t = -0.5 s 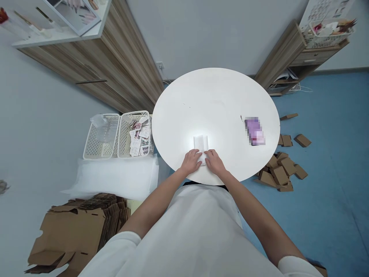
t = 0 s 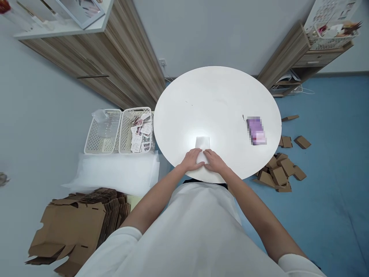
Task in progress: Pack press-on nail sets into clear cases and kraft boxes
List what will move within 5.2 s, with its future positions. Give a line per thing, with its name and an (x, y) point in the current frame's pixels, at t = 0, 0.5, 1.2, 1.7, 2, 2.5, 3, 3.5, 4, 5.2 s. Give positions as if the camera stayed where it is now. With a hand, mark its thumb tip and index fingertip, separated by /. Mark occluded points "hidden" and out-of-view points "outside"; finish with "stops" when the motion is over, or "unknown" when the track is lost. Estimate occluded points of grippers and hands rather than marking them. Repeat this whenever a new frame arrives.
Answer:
foam-wrapped clear nail case: (202, 152) (203, 153) (203, 149) (203, 151) (200, 148) (167, 132) (164, 128) stops
kraft cardboard mailer box: (68, 231) (68, 231) (68, 231) (68, 231) (68, 231) (68, 231) (68, 231) (68, 231) (68, 231) (76, 229)
left hand: (203, 164)/(203, 151) (200, 158)/(198, 158) (198, 152)/(193, 145) (196, 154)/(193, 152) (199, 154)/(194, 151) (170, 143)/(165, 137) (170, 142)/(162, 134) (168, 146)/(161, 138) (137, 193)/(131, 188) (74, 265)/(74, 258)
right hand: (206, 165)/(202, 154) (204, 155)/(206, 159) (207, 154)/(212, 146) (213, 159)/(214, 150) (205, 156)/(206, 149) (170, 139)/(173, 134) (166, 135)/(170, 130) (169, 139)/(173, 133) (159, 169)/(158, 163) (96, 211)/(94, 208)

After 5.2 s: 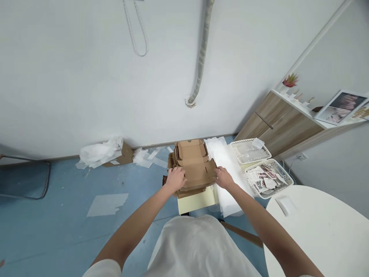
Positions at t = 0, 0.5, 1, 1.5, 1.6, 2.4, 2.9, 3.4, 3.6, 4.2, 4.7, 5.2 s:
kraft cardboard mailer box: (193, 164) (192, 164) (194, 162) (195, 163) (194, 164) (196, 162) (207, 163) (290, 195) (325, 241) outside outside outside
left hand: (186, 179)/(186, 175) (184, 179)/(184, 172) (197, 186)/(194, 177) (196, 181)/(196, 182) (194, 180)/(195, 183) (195, 182)/(198, 182) (201, 182)/(193, 168) (261, 207)/(254, 196) (289, 234)/(285, 224) (300, 260)/(300, 256) outside/(309, 266) outside
right hand: (216, 178)/(214, 173) (211, 175)/(213, 170) (217, 166)/(216, 166) (217, 169)/(219, 165) (214, 174)/(215, 169) (216, 172)/(221, 165) (238, 173)/(236, 174) (352, 261)/(346, 261) outside outside outside outside

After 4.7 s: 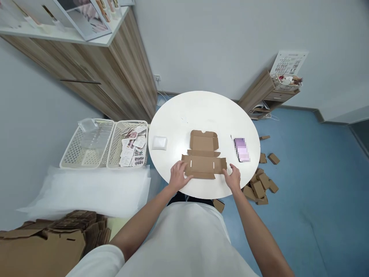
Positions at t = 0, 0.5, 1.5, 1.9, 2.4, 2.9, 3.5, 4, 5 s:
kraft cardboard mailer box: (204, 156) (203, 155) (204, 156) (204, 154) (201, 156) (201, 159) (201, 162) stops
left hand: (191, 176)/(188, 165) (194, 180)/(198, 173) (198, 171)/(201, 156) (197, 171)/(194, 155) (184, 169)/(182, 163) (193, 169)/(188, 165) (187, 170)/(187, 169) (193, 183)/(188, 160) (196, 186)/(191, 163)
right hand: (225, 169)/(230, 163) (217, 149)/(217, 144) (214, 162)/(214, 149) (212, 168)/(208, 153) (209, 172)/(206, 156) (207, 176)/(205, 159) (207, 183)/(204, 162) (204, 182)/(201, 163) (213, 173)/(214, 170)

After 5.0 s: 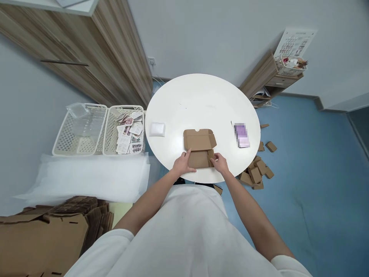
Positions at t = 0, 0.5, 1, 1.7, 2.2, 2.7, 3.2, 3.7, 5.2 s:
foam-wrapped clear nail case: (157, 129) (157, 129) (157, 129) (157, 129) (159, 128) (172, 135) (209, 144) (209, 149) (209, 149)
kraft cardboard mailer box: (199, 150) (206, 143) (208, 141) stops
left hand: (196, 171)/(190, 149) (203, 163)/(195, 144) (207, 163)/(192, 145) (163, 140)/(155, 134) (157, 133)/(154, 129) (168, 140)/(167, 136) (203, 149)/(203, 144) (205, 156)/(205, 155) (189, 131)/(198, 135)
right hand: (212, 159)/(213, 156) (217, 153)/(218, 148) (218, 152)/(220, 146) (183, 147)/(182, 139) (163, 136)/(166, 130) (180, 142)/(180, 138) (217, 151)/(214, 148) (214, 156)/(212, 155) (231, 133)/(221, 133)

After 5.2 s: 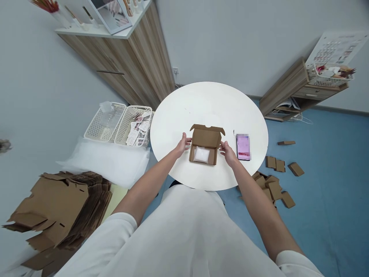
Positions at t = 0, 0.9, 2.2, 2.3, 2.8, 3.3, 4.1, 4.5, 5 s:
kraft cardboard mailer box: (205, 147) (203, 160) (202, 160) (202, 160) (204, 154) (204, 153) (204, 153) (205, 156) (202, 156)
left hand: (183, 134)/(194, 140) (195, 159)/(193, 153) (190, 174)/(190, 156) (190, 172)/(191, 156) (193, 154)/(192, 152) (193, 154)/(193, 145) (194, 155)/(194, 146) (192, 155)/(192, 150) (190, 163)/(192, 155)
right hand: (227, 142)/(218, 141) (217, 161)/(216, 157) (213, 177)/(215, 163) (215, 176)/(216, 162) (219, 151)/(219, 159) (219, 149)/(221, 158) (218, 151)/(215, 155) (218, 160)/(219, 152) (216, 168)/(216, 158)

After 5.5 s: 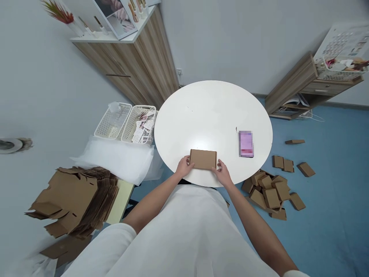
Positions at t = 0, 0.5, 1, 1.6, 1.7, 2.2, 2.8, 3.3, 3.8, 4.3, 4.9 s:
kraft cardboard mailer box: (203, 159) (201, 160) (198, 160) (204, 161) (210, 163) (257, 185) (287, 196) (287, 196) hidden hidden hidden
left hand: (193, 164)/(190, 157) (187, 164)/(186, 155) (178, 163)/(178, 153) (185, 163)/(185, 152) (193, 163)/(194, 152) (267, 188)/(269, 173) (298, 199)/(298, 186) (233, 171)/(233, 162) (154, 164)/(154, 155) (148, 162)/(149, 155) (131, 149)/(135, 145)
right hand: (213, 168)/(219, 160) (204, 168)/(210, 159) (194, 165)/(202, 159) (202, 169)/(211, 162) (211, 172)/(219, 165) (284, 205)/(290, 206) (311, 222)/(320, 226) (250, 174)/(248, 169) (187, 159)/(189, 155) (165, 152)/(167, 151) (148, 143)/(151, 144)

